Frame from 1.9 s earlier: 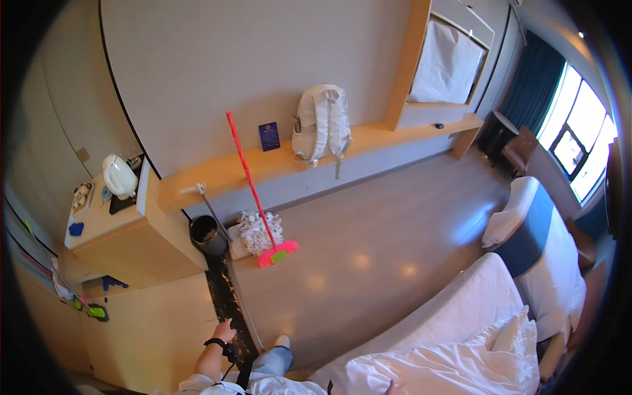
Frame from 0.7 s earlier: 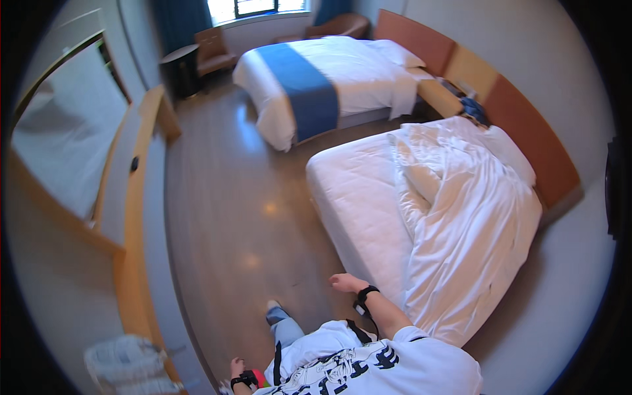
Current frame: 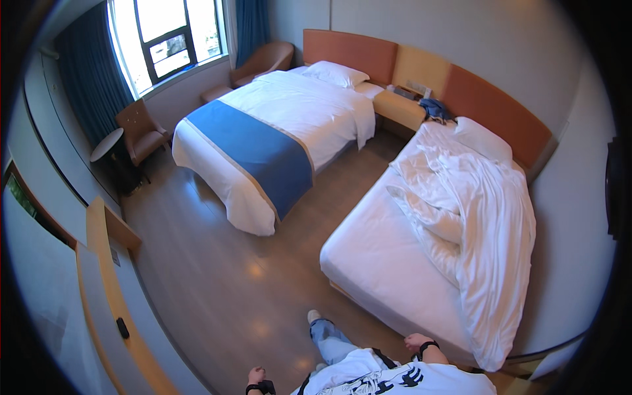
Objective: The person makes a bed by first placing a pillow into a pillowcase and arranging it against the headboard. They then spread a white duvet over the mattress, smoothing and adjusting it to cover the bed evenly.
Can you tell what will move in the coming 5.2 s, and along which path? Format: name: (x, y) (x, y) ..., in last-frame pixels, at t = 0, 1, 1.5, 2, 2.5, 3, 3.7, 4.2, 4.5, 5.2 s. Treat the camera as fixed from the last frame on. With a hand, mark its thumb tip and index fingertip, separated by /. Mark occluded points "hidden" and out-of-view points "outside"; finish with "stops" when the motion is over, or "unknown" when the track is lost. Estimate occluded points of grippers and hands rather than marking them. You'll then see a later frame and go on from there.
white duvet cover: (489, 217) (489, 217) (489, 217) (489, 217) (489, 217) (489, 217) (474, 218) (486, 220) (489, 221) (494, 204)
left hand: (263, 370)/(261, 367) (228, 238)/(230, 239) (275, 178)/(277, 178) (292, 168)/(293, 170) (340, 147)/(340, 148) (391, 141)/(391, 144) (454, 150)/(461, 151) (484, 170)/(490, 172) (489, 175)/(490, 177) (456, 147)/(455, 148)
right hand: (405, 341)/(405, 343) (354, 264)/(355, 270) (357, 240)/(356, 247) (388, 200)/(390, 203) (420, 182)/(434, 183) (433, 172)/(441, 167) (435, 175)/(438, 175) (431, 172)/(435, 172) (430, 173)/(434, 174) (434, 188)/(430, 200)

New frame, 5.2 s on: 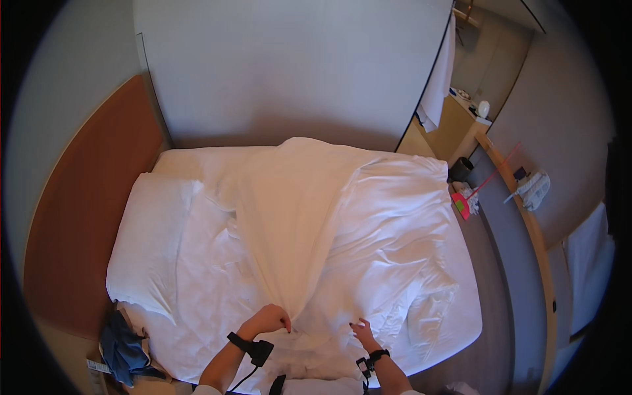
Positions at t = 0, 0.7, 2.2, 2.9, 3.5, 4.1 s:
white duvet cover: (331, 222) (333, 248) (325, 235) (314, 227) (304, 229) (314, 229)
left hand: (282, 327)/(287, 329) (267, 334)/(267, 316) (287, 306)/(282, 299) (274, 317)/(275, 304) (251, 301)/(239, 297) (238, 292)/(235, 292)
right hand: (347, 325)/(359, 318) (354, 304)/(368, 302) (348, 308)/(360, 308) (287, 294)/(300, 287) (292, 304)/(313, 292) (327, 326)/(326, 313)

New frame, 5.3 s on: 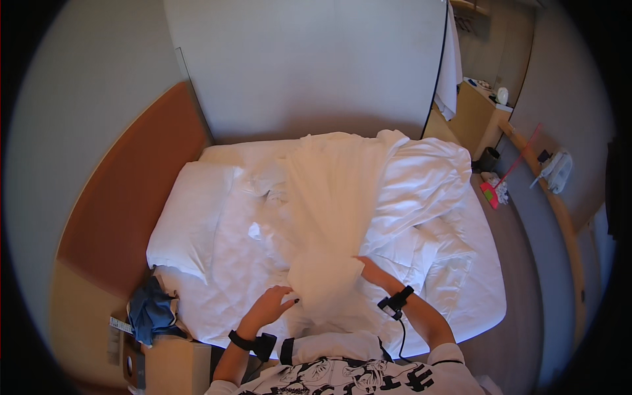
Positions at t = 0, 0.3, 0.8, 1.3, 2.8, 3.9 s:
white duvet cover: (346, 202) (352, 210) (354, 205) (351, 208) (335, 222) (343, 217)
left hand: (292, 300)/(290, 288) (312, 278)/(300, 248) (333, 229)/(300, 211) (309, 242)/(314, 235) (311, 308)/(321, 285) (313, 250)/(315, 236)
right hand: (347, 266)/(341, 265) (341, 313)/(334, 314) (338, 326)/(329, 323) (345, 290)/(338, 286) (328, 242)/(327, 244) (330, 271)/(334, 263)

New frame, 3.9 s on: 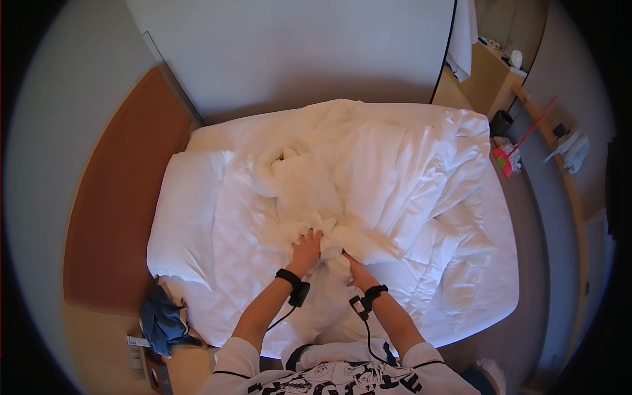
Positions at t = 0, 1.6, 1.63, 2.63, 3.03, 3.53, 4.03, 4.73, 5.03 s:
white duvet cover: (351, 207) (348, 214) (347, 214) (344, 266) (338, 269) (349, 278) (346, 274) (307, 287) (253, 311)
left hand: (319, 251)/(320, 234) (304, 304)/(304, 283) (306, 309)/(303, 286) (297, 365)/(278, 342) (274, 352)/(261, 331) (261, 356)/(254, 338) (279, 374)/(266, 361) (301, 365)/(273, 354) (287, 372)/(269, 367)
right hand: (339, 269)/(343, 256) (340, 258)/(339, 251) (342, 258)/(340, 252) (299, 347)/(294, 334) (296, 342)/(295, 341) (426, 278)/(429, 275) (424, 231)/(425, 229) (254, 339)/(257, 332) (193, 351)/(194, 340)

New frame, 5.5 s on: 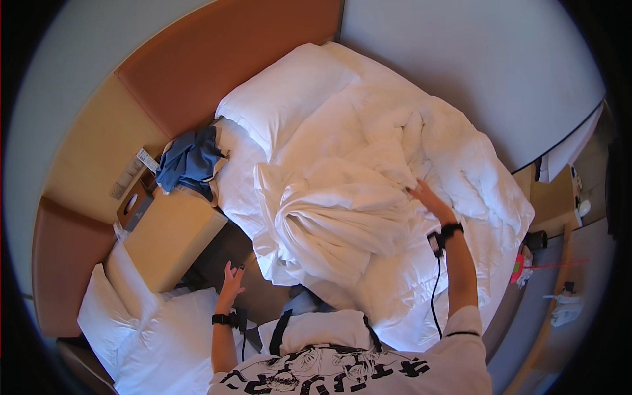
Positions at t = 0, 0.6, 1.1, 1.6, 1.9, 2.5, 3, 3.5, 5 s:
white duvet cover: (331, 217) (334, 218) (321, 222) (300, 197) (222, 153) (215, 140) (220, 142) (212, 146) (212, 146)
white quilted duvet: (439, 188) (439, 188) (439, 188) (439, 188) (439, 188) (439, 188) (439, 188) (439, 188) (394, 205)
left hand: (243, 270)/(228, 262) (283, 246)/(265, 222) (283, 238)/(287, 233) (266, 208)/(267, 194) (189, 169)/(185, 157) (179, 163)/(176, 145) (167, 152)/(169, 137) (310, 219)/(308, 197) (287, 153)/(289, 153)
right hand: (405, 189)/(412, 178) (398, 199)/(415, 177) (365, 227)/(360, 211) (329, 230)/(323, 213) (252, 144)/(247, 130) (296, 199)/(303, 193) (322, 325)/(328, 322) (358, 308)/(373, 307) (315, 282)/(317, 281)

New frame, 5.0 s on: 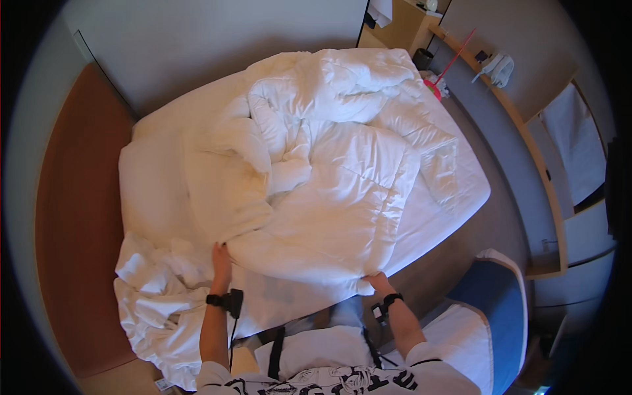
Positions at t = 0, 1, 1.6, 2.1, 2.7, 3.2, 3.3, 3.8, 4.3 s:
white quilted duvet: (316, 168) (312, 155) (313, 151) (313, 151) (334, 135) (357, 161) (354, 158) (355, 150) (355, 150)
left hand: (217, 248)/(218, 245) (276, 277)/(273, 270) (318, 251)/(313, 240) (385, 200)/(384, 185) (387, 197)/(385, 195) (404, 262)/(391, 255) (419, 258)/(407, 249) (471, 216)/(462, 204) (471, 185)/(459, 174)
right hand: (354, 282)/(353, 279) (385, 306)/(386, 305) (412, 272)/(415, 262) (437, 199)/(449, 187) (484, 136)/(481, 132) (492, 179)/(491, 177) (486, 186)/(485, 185) (469, 211)/(466, 206) (498, 202)/(495, 200)

